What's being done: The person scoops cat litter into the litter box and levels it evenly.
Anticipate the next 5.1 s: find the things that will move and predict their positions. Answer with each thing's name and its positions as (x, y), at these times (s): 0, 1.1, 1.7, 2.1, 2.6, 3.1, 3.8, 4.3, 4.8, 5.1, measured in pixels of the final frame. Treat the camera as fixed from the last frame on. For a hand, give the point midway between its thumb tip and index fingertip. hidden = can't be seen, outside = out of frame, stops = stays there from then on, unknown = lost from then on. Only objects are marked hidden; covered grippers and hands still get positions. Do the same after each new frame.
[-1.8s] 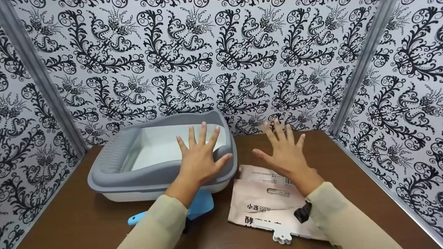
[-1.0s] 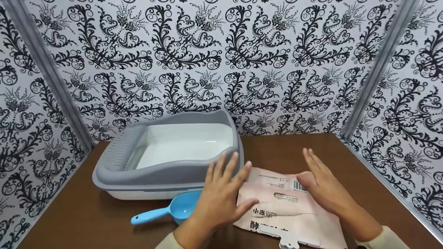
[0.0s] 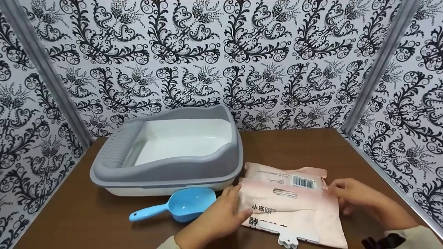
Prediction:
pink cat litter bag: (289, 203) (288, 202) (288, 201) (288, 200) (287, 198) (287, 196) (287, 189) (284, 178) (282, 169) (282, 170)
white bag clip: (289, 234) (289, 234) (289, 234) (289, 234) (289, 234) (289, 229) (288, 216) (289, 200) (287, 190) (288, 193)
left hand: (247, 198) (236, 222) (237, 215) (238, 213) (256, 226) (253, 224) (252, 214) (255, 200) (254, 194) (252, 194)
right hand: (327, 195) (330, 216) (328, 211) (333, 211) (309, 230) (307, 232) (305, 219) (303, 204) (301, 194) (302, 197)

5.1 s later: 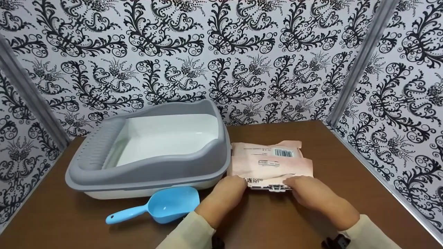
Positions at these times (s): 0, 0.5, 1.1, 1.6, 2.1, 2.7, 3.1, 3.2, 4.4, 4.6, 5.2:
white bag clip: (276, 187) (274, 190) (273, 189) (275, 189) (269, 212) (265, 233) (266, 239) (266, 240) (264, 246) (264, 246) (274, 244)
right hand: (290, 190) (275, 191) (274, 192) (279, 194) (275, 217) (270, 238) (272, 241) (271, 242) outside outside (270, 220)

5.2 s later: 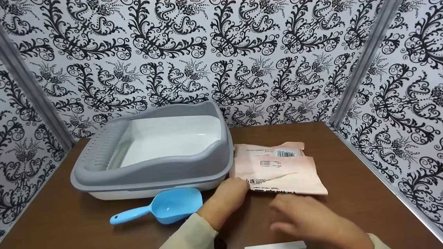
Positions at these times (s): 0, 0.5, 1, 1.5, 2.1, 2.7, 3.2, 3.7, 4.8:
pink cat litter bag: (276, 168) (275, 168) (275, 168) (275, 168) (276, 169) (276, 170) (278, 171) (279, 174) (276, 193)
left hand: (243, 193) (244, 193) (244, 194) (244, 194) (244, 192) (242, 192) (237, 189) (236, 197) (233, 208)
right hand: (273, 221) (299, 172) (316, 162) (313, 168) (308, 176) (310, 177) (314, 178) (323, 190) (323, 219)

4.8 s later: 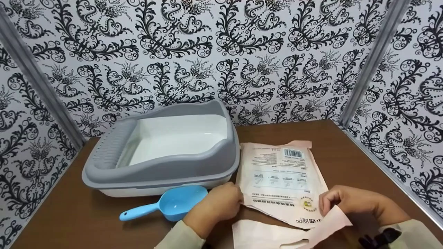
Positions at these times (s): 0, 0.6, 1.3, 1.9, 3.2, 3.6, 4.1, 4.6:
pink cat litter bag: (282, 192) (282, 192) (282, 193) (282, 193) (283, 189) (283, 189) (283, 184) (285, 177)
left hand: (240, 207) (242, 205) (242, 205) (242, 206) (275, 216) (274, 220) (275, 213) (274, 208)
right hand: (331, 219) (327, 217) (295, 210) (291, 218) (291, 204) (293, 197) (295, 182) (303, 162)

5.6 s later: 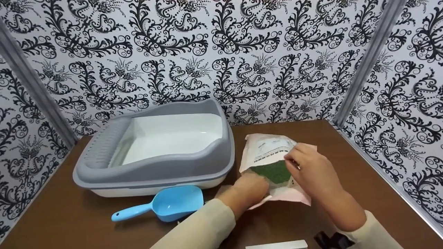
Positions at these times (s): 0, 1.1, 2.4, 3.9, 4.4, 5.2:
pink cat litter bag: (277, 170) (276, 178) stops
blue plastic scoop: (165, 205) (165, 205) (165, 205) (165, 205) (165, 204) (182, 204)
left hand: (263, 193) (260, 207) unknown
right hand: (288, 162) (277, 170) (277, 170) stops

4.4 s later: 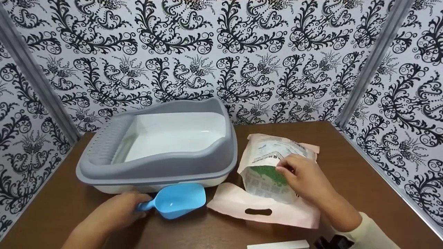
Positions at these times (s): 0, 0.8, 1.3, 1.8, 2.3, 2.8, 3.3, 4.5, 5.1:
blue plastic scoop: (167, 202) (185, 202) (201, 201) (228, 197) (249, 190) (252, 193) (253, 192) (251, 192) (254, 187)
left hand: (149, 215) (169, 206) (182, 207) (209, 205) (231, 197) (238, 200) (239, 201) (238, 198) (243, 189)

